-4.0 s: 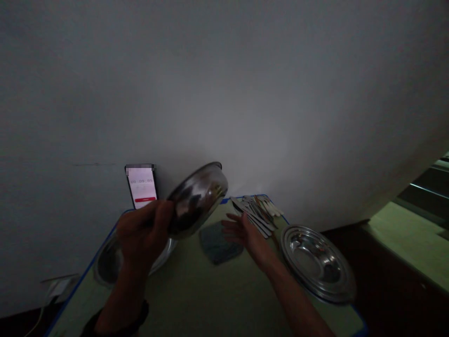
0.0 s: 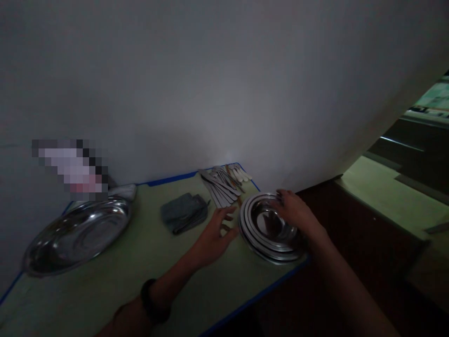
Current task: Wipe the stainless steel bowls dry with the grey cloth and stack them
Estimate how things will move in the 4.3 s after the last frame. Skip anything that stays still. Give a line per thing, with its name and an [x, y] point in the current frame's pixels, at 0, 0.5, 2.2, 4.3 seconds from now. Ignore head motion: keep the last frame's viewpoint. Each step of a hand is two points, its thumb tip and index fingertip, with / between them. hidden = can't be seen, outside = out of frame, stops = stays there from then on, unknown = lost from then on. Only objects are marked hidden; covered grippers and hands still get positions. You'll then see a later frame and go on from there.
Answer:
stainless steel bowl: [83, 234] [91, 231] hidden [150, 198]
grey cloth: [184, 213] [181, 216] [164, 217] [123, 159]
left hand: [238, 228]/[238, 212] [117, 240]/[104, 244] unknown
right hand: [271, 200]/[274, 193] [168, 240]/[174, 218] [156, 174]/[156, 169] [145, 174]/[154, 164]

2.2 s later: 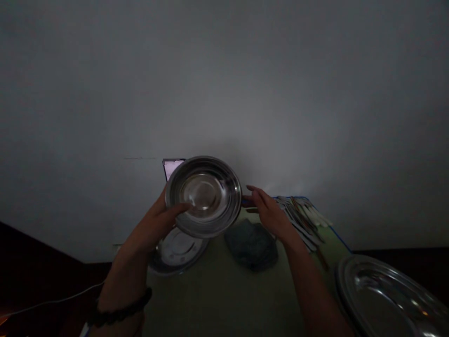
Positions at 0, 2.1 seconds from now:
grey cloth: [251, 245] [262, 190]
right hand: [250, 197]/[244, 190] [253, 200]/[256, 189]

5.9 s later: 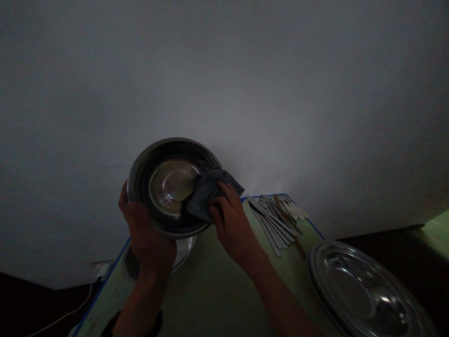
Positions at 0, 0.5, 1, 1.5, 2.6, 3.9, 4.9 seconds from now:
stainless steel bowl: [219, 214] [216, 211] [202, 254] [192, 207] [203, 195] [207, 201] [202, 195]
grey cloth: [210, 194] [236, 190] [221, 205] [218, 209] [219, 213] [236, 203] [235, 202]
right hand: [212, 208]/[207, 207] [232, 198]/[237, 195] [224, 208]/[222, 193] [213, 208]/[217, 200] [212, 206]/[212, 202] [227, 199]/[230, 193] [229, 196]/[225, 200]

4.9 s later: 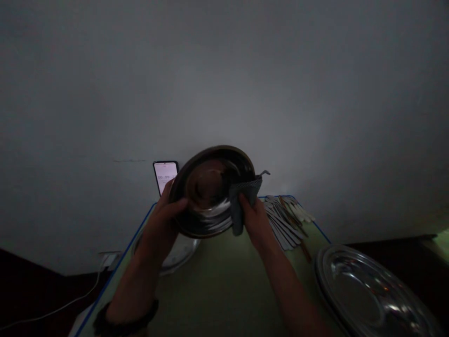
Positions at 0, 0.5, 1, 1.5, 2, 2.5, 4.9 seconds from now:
stainless steel bowl: [213, 191] [208, 229] [211, 185] [211, 226] [210, 215] [207, 208] [209, 227]
grey cloth: [243, 200] [242, 197] [235, 205] [254, 191] [261, 198] [243, 203] [249, 200]
left hand: [187, 197]/[190, 178] [208, 211]/[213, 192] [191, 198]/[186, 175] [200, 222]/[209, 196] [188, 205]/[198, 185] [180, 204]/[194, 183] [189, 221]/[206, 194]
right hand: [238, 193]/[233, 197] [244, 203]/[239, 199] [230, 198]/[225, 202] [250, 199]/[255, 189] [251, 197]/[248, 192] [237, 196]/[241, 188] [241, 195]/[253, 196]

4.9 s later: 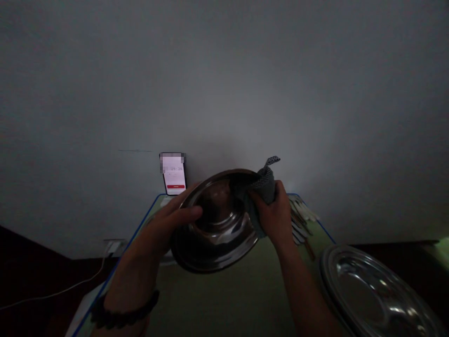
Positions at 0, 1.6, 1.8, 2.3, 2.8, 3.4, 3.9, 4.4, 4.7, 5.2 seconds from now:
stainless steel bowl: [217, 220] [218, 179] [236, 192] [239, 195] [241, 200] [243, 206] [258, 215] [231, 200] [250, 217] [250, 216]
grey cloth: [257, 195] [238, 202] [252, 194] [255, 195] [253, 199] [220, 216] [264, 193] [234, 214] [274, 192] [226, 222]
left hand: [199, 212]/[216, 186] [200, 197]/[185, 171] [224, 199]/[216, 171] [233, 199]/[220, 171] [229, 199]/[223, 173] [217, 183]/[233, 195] [235, 200]/[237, 181] [206, 181]/[215, 174] [235, 196]/[235, 178] [218, 185]/[226, 206]
right hand: [249, 189]/[262, 192] [237, 193]/[242, 190] [250, 189]/[267, 186] [244, 196]/[243, 184] [249, 199]/[250, 196] [217, 216]/[213, 216] [252, 189]/[247, 189] [224, 223]/[222, 225] [256, 188]/[251, 189] [218, 221]/[216, 219]

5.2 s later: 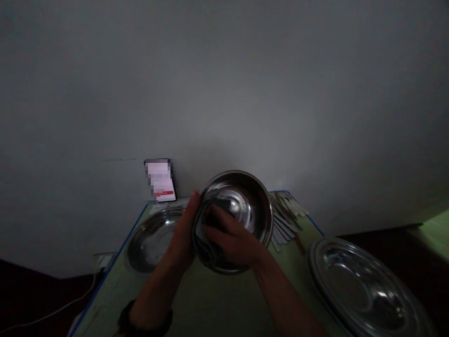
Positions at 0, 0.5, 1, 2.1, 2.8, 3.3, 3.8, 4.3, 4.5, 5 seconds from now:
stainless steel bowl: [233, 220] [230, 218] [227, 217] [215, 225] [198, 230] [199, 208] [202, 198] [201, 187] [207, 190] [221, 198]
grey cloth: [209, 227] [240, 209] [218, 220] [240, 184] [215, 201] [228, 194] [231, 198] [217, 202] [213, 205] [217, 202]
right hand: [200, 228]/[198, 226] [223, 218]/[221, 220] [206, 218]/[199, 217] [253, 183]/[244, 192] [215, 222]/[201, 207] [233, 198]/[232, 175] [232, 200]/[240, 173] [212, 213]/[230, 179] [206, 218]/[227, 181] [211, 217]/[217, 183]

